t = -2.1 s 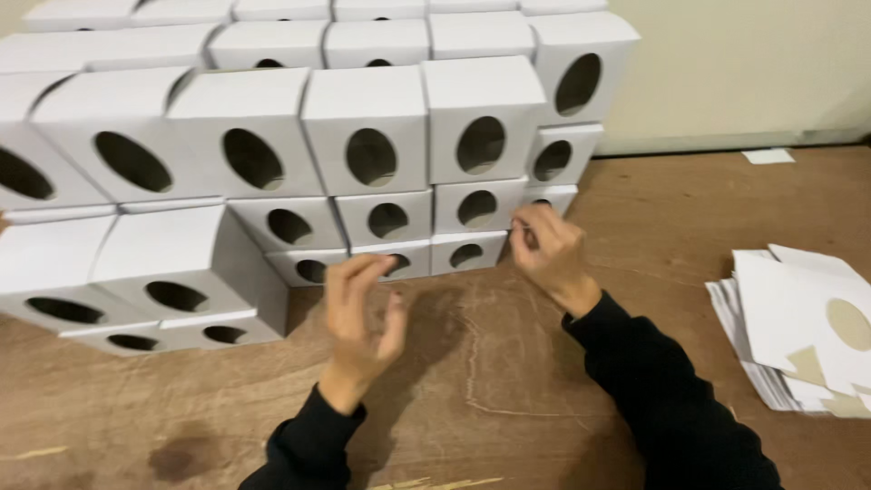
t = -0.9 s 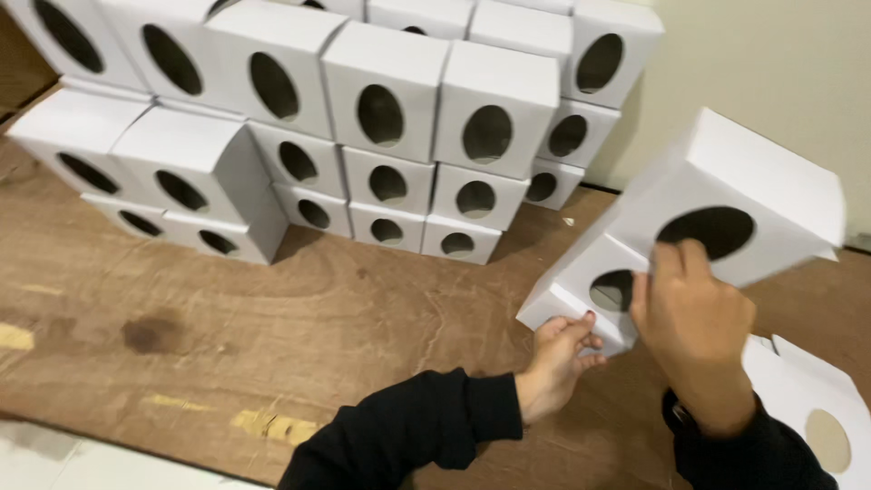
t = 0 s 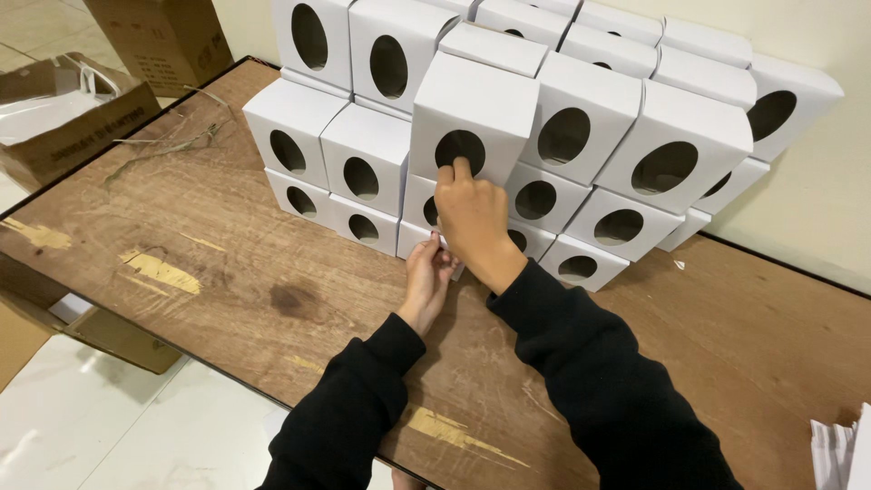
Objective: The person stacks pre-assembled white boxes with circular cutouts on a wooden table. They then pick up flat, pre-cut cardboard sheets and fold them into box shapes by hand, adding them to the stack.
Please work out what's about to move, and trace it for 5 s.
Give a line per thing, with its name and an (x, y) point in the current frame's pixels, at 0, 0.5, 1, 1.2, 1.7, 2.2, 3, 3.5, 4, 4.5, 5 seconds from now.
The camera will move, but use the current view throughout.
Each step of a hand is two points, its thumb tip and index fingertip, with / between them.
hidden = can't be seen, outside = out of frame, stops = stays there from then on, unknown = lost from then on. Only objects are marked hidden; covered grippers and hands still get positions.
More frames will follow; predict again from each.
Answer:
white box with oval cutout: (471, 120) (466, 123) (382, 99) (301, 58) (292, 65) (317, 66) (293, 54) stops
white box with oval cutout: (426, 203) (421, 206) (448, 202) stops
white box with oval cutout: (419, 245) (436, 255) stops
white box with oval cutout: (783, 106) (783, 106) (783, 106) (783, 106) (783, 106) (790, 108) outside (478, 67) (504, 80) (523, 140) (470, 119)
white box with oval cutout: (728, 184) (728, 184) (728, 184) (728, 184) (728, 184) (730, 173) (790, 277) (433, 175) (378, 109) (383, 99) (376, 84)
left hand: (439, 241)/(440, 253) (432, 206)/(369, 171) (348, 135)/(322, 102) (275, 93)/(267, 86) (267, 93)/(252, 71) (274, 99)/(275, 140) (678, 312)/(632, 196) (449, 208)/(390, 129) (358, 144)/(325, 105) (360, 135)/(323, 106) (363, 114)/(319, 71)
right hand: (455, 212)/(453, 196) (449, 200)/(449, 196) (389, 195)/(357, 173) (496, 219)/(491, 210) (759, 184)/(813, 123) (738, 183)/(755, 143) outside (501, 125)/(477, 117) (478, 151)/(472, 149) (499, 211)/(493, 204) (465, 181)/(454, 161)

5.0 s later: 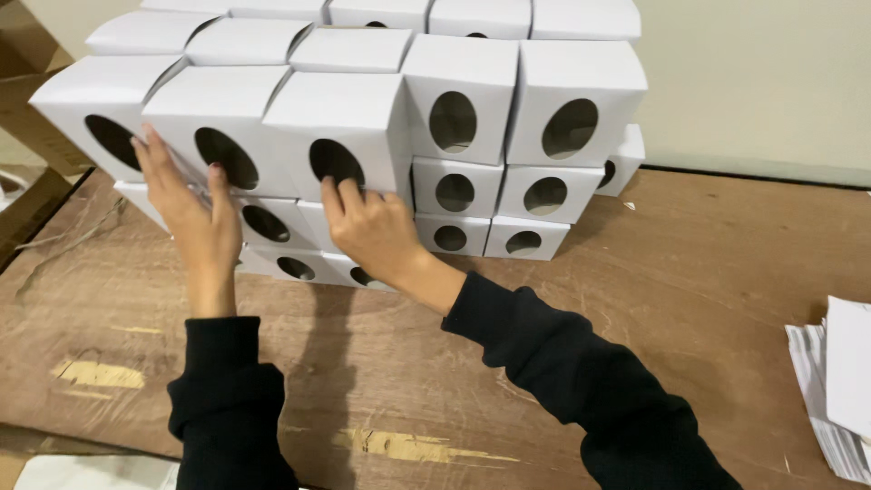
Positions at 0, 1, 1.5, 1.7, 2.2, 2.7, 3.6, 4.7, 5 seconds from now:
white box with oval cutout: (340, 136) (323, 154) stops
white box with oval cutout: (218, 132) (286, 157) stops
white box with oval cutout: (574, 106) (574, 106) (574, 106) (574, 106) (602, 107) (796, 53) (682, 66) (650, 89) (650, 89)
white box with oval cutout: (548, 193) (548, 193) (548, 193) (548, 193) (559, 202) (668, 148) (630, 125) (627, 184) (655, 147)
white box with oval cutout: (525, 240) (525, 240) (525, 240) (525, 240) (525, 240) (525, 240) (525, 240) (536, 211) (550, 231)
left hand: (214, 169)/(148, 138) (562, 336)/(565, 312) (541, 311)/(539, 290) (541, 276)/(549, 252) (530, 269)/(531, 253) (543, 275)/(544, 260) (547, 271)/(549, 255) (541, 269)/(530, 252) (549, 289)/(546, 284)
right hand: (350, 206)/(331, 188) (619, 178)/(632, 142) (655, 164)/(666, 148) (586, 193)/(565, 174) (591, 185)/(584, 172) (729, 129)/(737, 120) (641, 139)/(643, 136) (596, 242)/(593, 231) (678, 149)/(675, 126)

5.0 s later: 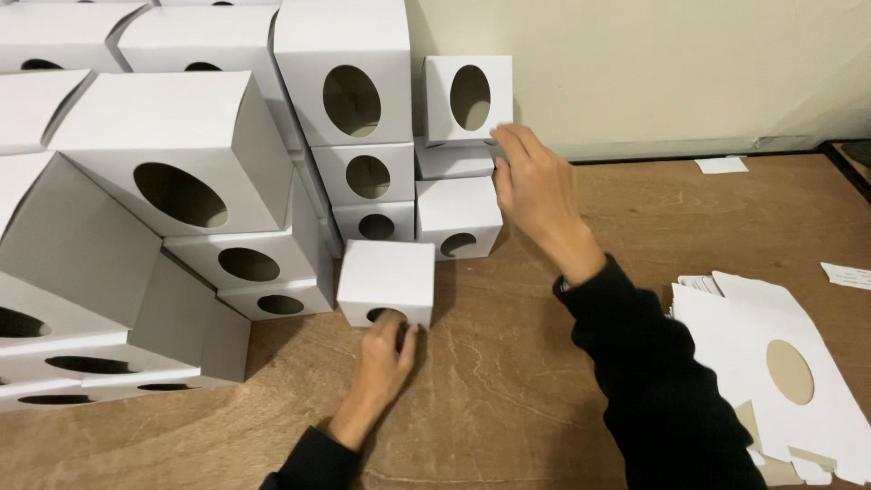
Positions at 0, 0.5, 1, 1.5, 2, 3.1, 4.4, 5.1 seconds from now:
white box with oval cutout: (468, 98) (494, 91) (455, 114) (452, 79) (452, 79) (452, 79) hidden hidden
white box with oval cutout: (386, 283) (462, 256) (467, 262) (465, 152) (463, 175) stops
white box with oval cutout: (177, 155) (177, 155) (177, 155) (177, 155) (177, 155) (599, 14) (502, 87) (470, 98)
white box with oval cutout: (248, 259) (248, 259) (248, 259) (248, 259) (248, 259) (457, 212) outside outside
left hand: (414, 335)/(411, 328) (485, 296)/(482, 294) (488, 314)/(486, 317) (492, 203)/(484, 187) (461, 254)/(454, 227) (493, 286)/(493, 280) (461, 176)/(443, 173) (424, 248)/(414, 233)
right hand: (504, 168)/(495, 143) (493, 151)/(485, 145) (463, 169)/(453, 159) (533, 203)/(529, 190) (494, 210)/(488, 197) (558, 155)/(572, 145) (505, 173)/(510, 164) (440, 215)/(436, 195)

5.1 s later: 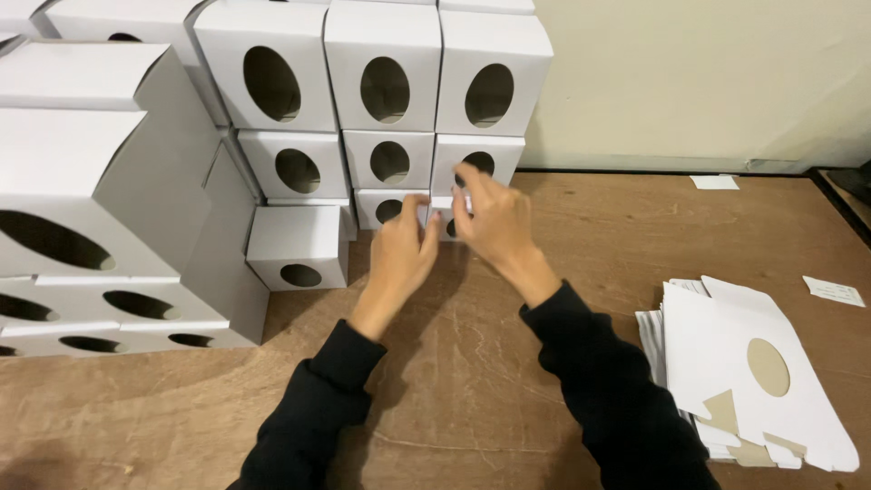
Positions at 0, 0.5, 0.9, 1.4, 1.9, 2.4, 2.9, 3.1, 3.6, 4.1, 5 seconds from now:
white die-cut cardboard box blank: (746, 365) (746, 365) (746, 365) (745, 349) (747, 345) (765, 369) (810, 366) (864, 371) (567, 441) (517, 379) (515, 393)
left hand: (440, 226)/(432, 213) (329, 310)/(309, 294) (435, 336)/(430, 313) (669, 361)/(652, 332) (640, 354)/(643, 353) (684, 362)/(672, 340) (710, 373)/(712, 358) (725, 394)/(748, 370) outside/(549, 368) (483, 366)/(485, 392) (497, 394)/(485, 362)
right hand: (457, 198)/(455, 180) (329, 285)/(323, 237) (452, 320)/(456, 271) (752, 383)/(771, 381) (730, 386)/(756, 379) (731, 388)/(763, 395) (772, 391)/(807, 427) (793, 405)/(839, 401) (570, 486)/(547, 384) (588, 358)/(573, 386) (540, 370)/(532, 323)

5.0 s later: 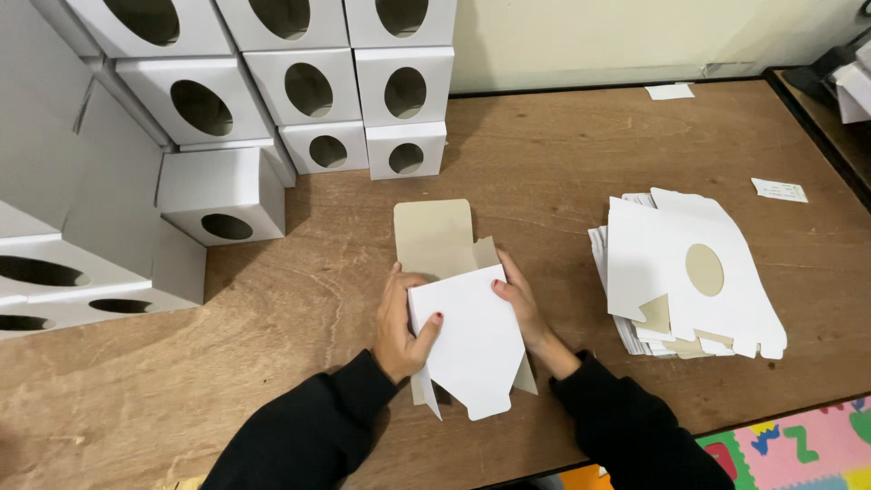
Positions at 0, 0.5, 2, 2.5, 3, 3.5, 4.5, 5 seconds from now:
white die-cut cardboard box blank: (460, 320) (463, 354) (476, 295) (485, 280) (491, 293) (474, 290) (503, 331) (513, 206)
left hand: (443, 323)/(432, 295) (432, 313)/(422, 335) (441, 294)/(410, 279) (467, 260)/(470, 267) (473, 256)/(458, 292) (435, 227)/(393, 266) (461, 264)/(496, 210) (544, 327)/(442, 169)
right hand: (487, 296)/(480, 253) (494, 302)/(475, 282) (555, 253)/(519, 193) (498, 257)/(480, 255) (518, 251)/(488, 258) (541, 286)/(508, 301) (529, 254)/(513, 262) (668, 167)/(642, 167)

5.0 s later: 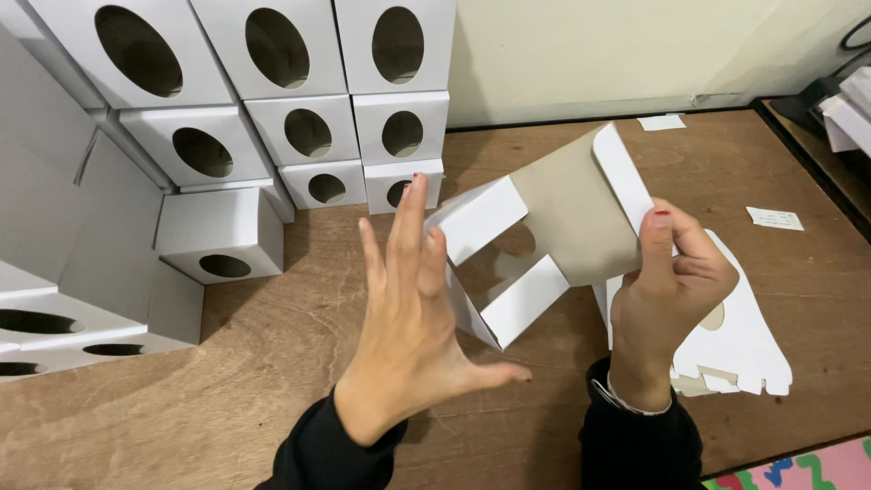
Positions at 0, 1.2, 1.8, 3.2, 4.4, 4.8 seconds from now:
white die-cut cardboard box blank: (510, 252) (514, 303) (510, 304) (495, 221) (462, 354) (460, 357)
left hand: (544, 383)/(437, 239) (517, 394)/(470, 225) (515, 402)/(473, 220) (521, 310)/(444, 235) (428, 370)/(428, 342) (421, 364)/(404, 362)
right hand: (664, 217)/(638, 216) (522, 376)/(490, 291) (517, 391)/(479, 290) (550, 267)/(587, 184) (491, 367)/(522, 345) (499, 326)/(517, 350)

